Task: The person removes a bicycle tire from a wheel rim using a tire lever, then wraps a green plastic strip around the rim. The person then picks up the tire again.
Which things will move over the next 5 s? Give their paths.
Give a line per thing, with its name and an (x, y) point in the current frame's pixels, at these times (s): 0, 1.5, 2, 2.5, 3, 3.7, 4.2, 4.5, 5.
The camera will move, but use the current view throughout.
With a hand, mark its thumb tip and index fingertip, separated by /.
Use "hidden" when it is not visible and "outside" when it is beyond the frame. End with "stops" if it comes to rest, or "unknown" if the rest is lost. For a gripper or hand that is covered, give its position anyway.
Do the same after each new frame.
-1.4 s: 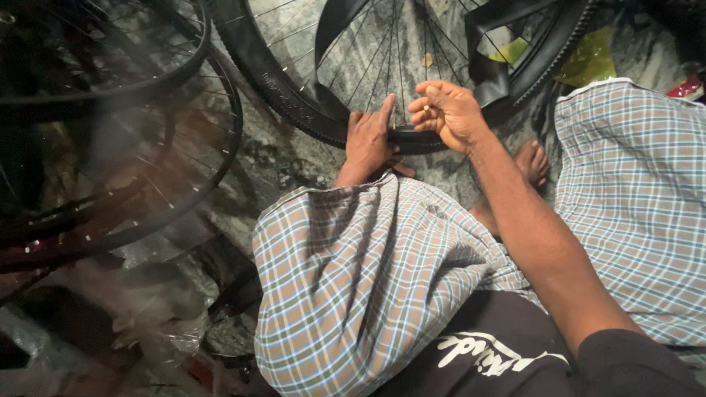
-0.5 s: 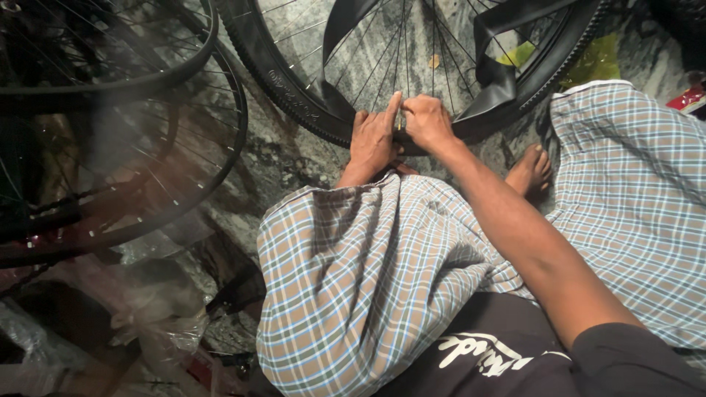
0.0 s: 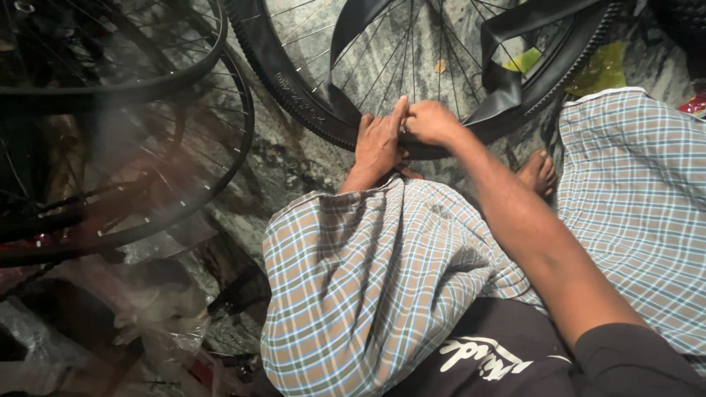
small yellow valve cap: hidden hidden hidden hidden hidden (420, 106) (431, 103) (421, 111) (403, 118)
left hand: (404, 154)/(401, 97) (404, 156)/(405, 98) (402, 153)/(403, 98) (403, 145)/(402, 93) (403, 142)/(403, 93) (403, 148)/(403, 121) (404, 148)/(405, 126) (405, 149)/(400, 121) (400, 137)/(396, 118)
right hand: (406, 123)/(407, 122) (416, 114)/(410, 105) (415, 134)/(409, 123) (415, 137)/(408, 104) (413, 138)/(406, 103) (427, 103)/(420, 104) (439, 99)/(426, 103) (423, 104)/(417, 105) (403, 119)/(403, 117)

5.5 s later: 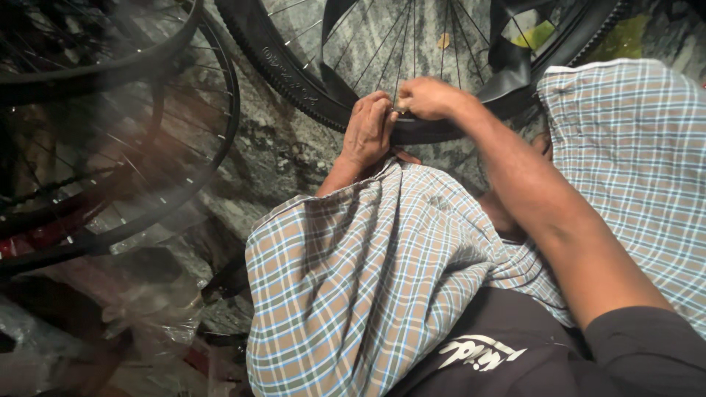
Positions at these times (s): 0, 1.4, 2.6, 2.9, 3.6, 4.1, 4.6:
spoked bicycle wheel with black tire: (415, 37) (409, 26) outside (418, 6) outside outside outside
black rubber inner tube: (507, 60) (507, 60) (494, 23) (508, 20) (532, 29) (478, 15) (540, 5)
small yellow valve cap: (398, 107) (403, 97) (340, 24) outside stops
left hand: (395, 117)/(391, 107) (397, 131)/(398, 76) (383, 126)/(389, 102) (384, 139)/(381, 110) (395, 94)/(366, 90) (395, 104)/(386, 64) (382, 118)/(397, 69)
right hand: (399, 110)/(404, 106) (403, 108)/(409, 106) outside outside (451, 75)/(454, 41) (516, 33)/(495, 13) (444, 62)/(429, 52)

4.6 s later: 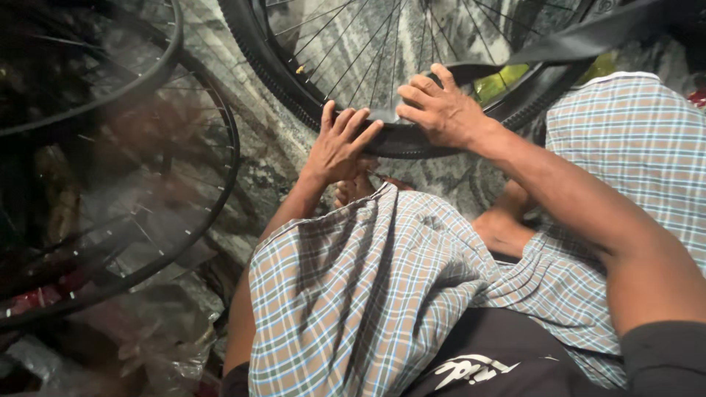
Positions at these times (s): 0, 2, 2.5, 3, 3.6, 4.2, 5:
spoked bicycle wheel with black tire: (415, 44) (426, 46) (418, 48) (423, 47) (426, 47) (429, 53) (440, 55)
black rubber inner tube: (496, 66) hidden hidden (459, 121) (474, 86) (527, 84) (519, 92)
left hand: (367, 162)/(377, 120) (341, 140)/(342, 119) (357, 164)/(368, 126) (357, 163)/(366, 127) (356, 162)/(368, 116) (354, 161)/(359, 134) (386, 148)/(383, 144)

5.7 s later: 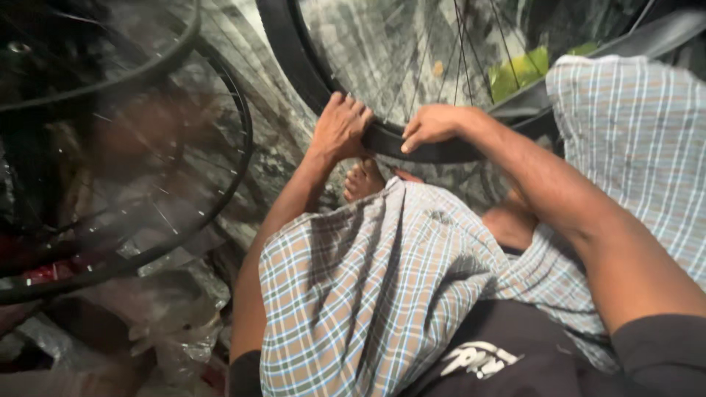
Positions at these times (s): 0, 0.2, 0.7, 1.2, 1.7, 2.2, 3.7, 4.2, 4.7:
black rubber inner tube: (524, 104) (521, 116) (542, 103) (556, 109) (524, 119) (544, 111) (501, 76) stops
left hand: (365, 152)/(364, 123) (368, 135)/(366, 127) (358, 121)/(362, 108) (370, 137)/(374, 125) (348, 119)/(352, 104) (367, 139)/(375, 127) (347, 115)/(349, 101) (367, 154)/(370, 132) (366, 140)/(366, 133)
right hand: (405, 154)/(405, 142) (402, 165)/(408, 146) (440, 141)/(423, 122) (400, 144)/(402, 143) (416, 142)/(420, 131) (416, 146)/(401, 144) (414, 150)/(410, 127) (410, 163)/(402, 145) (407, 170)/(399, 150)

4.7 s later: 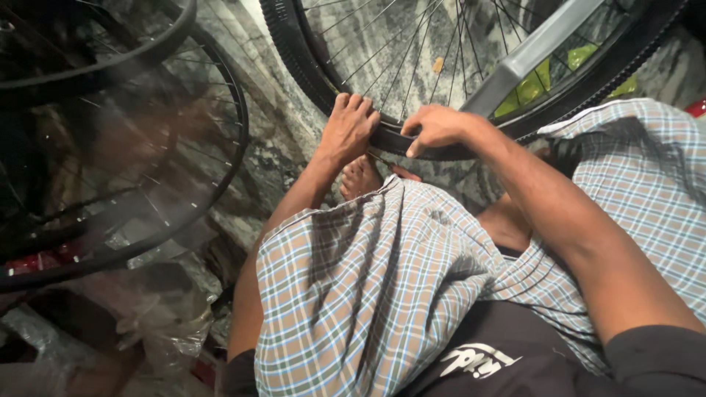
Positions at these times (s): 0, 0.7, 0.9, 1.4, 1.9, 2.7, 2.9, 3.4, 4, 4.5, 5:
spoked bicycle wheel with black tire: (461, 46) (469, 39) (459, 38) (456, 42) (465, 41) (468, 50) (468, 49) (464, 43) (471, 42) (479, 54) (476, 59)
black rubber inner tube: (513, 66) (516, 63) (514, 63) (514, 64) (522, 64) (502, 85) (509, 91) (531, 95) hidden hidden hidden
left hand: (369, 126)/(370, 119) (377, 133)/(393, 105) (378, 144)/(390, 102) (369, 129)/(373, 117) (385, 131)/(401, 110) (361, 111)/(364, 99) (384, 136)/(398, 108) (391, 151)/(394, 121) (384, 121)/(385, 112) (407, 162)/(420, 122) (405, 146)/(409, 132)
right hand: (410, 158)/(402, 138) (420, 141)/(403, 107) (428, 123)/(407, 108) (447, 134)/(422, 134) (436, 120)/(423, 110) (402, 131)/(392, 117) (442, 120)/(431, 107) (445, 130)/(426, 125) (420, 145)/(412, 126) (442, 137)/(429, 125) (435, 156)/(426, 141)

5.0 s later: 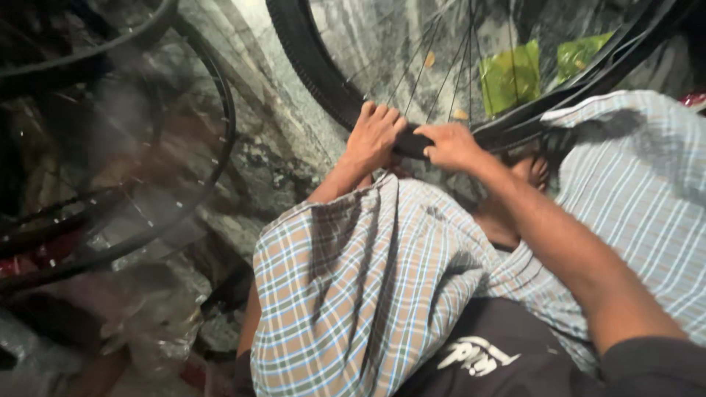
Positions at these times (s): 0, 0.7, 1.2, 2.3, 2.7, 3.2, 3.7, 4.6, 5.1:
spoked bicycle wheel with black tire: (468, 46) (470, 48) (472, 52) (481, 37) (486, 31) (459, 33) outside outside outside
left hand: (398, 137)/(402, 123) (395, 155)/(410, 118) (394, 153)/(399, 134) (351, 85)/(337, 80) (338, 84)/(335, 80) (309, 53)/(250, 39) (297, 61)/(289, 44) outside (323, 112)/(322, 106)
right hand: (427, 147)/(418, 132) (438, 134)/(428, 124) (445, 151)/(422, 142) (409, 140)/(408, 119) (399, 142)/(395, 117) (395, 156)/(387, 140) (404, 152)/(398, 134) (400, 152)/(403, 135) (333, 115)/(324, 90)

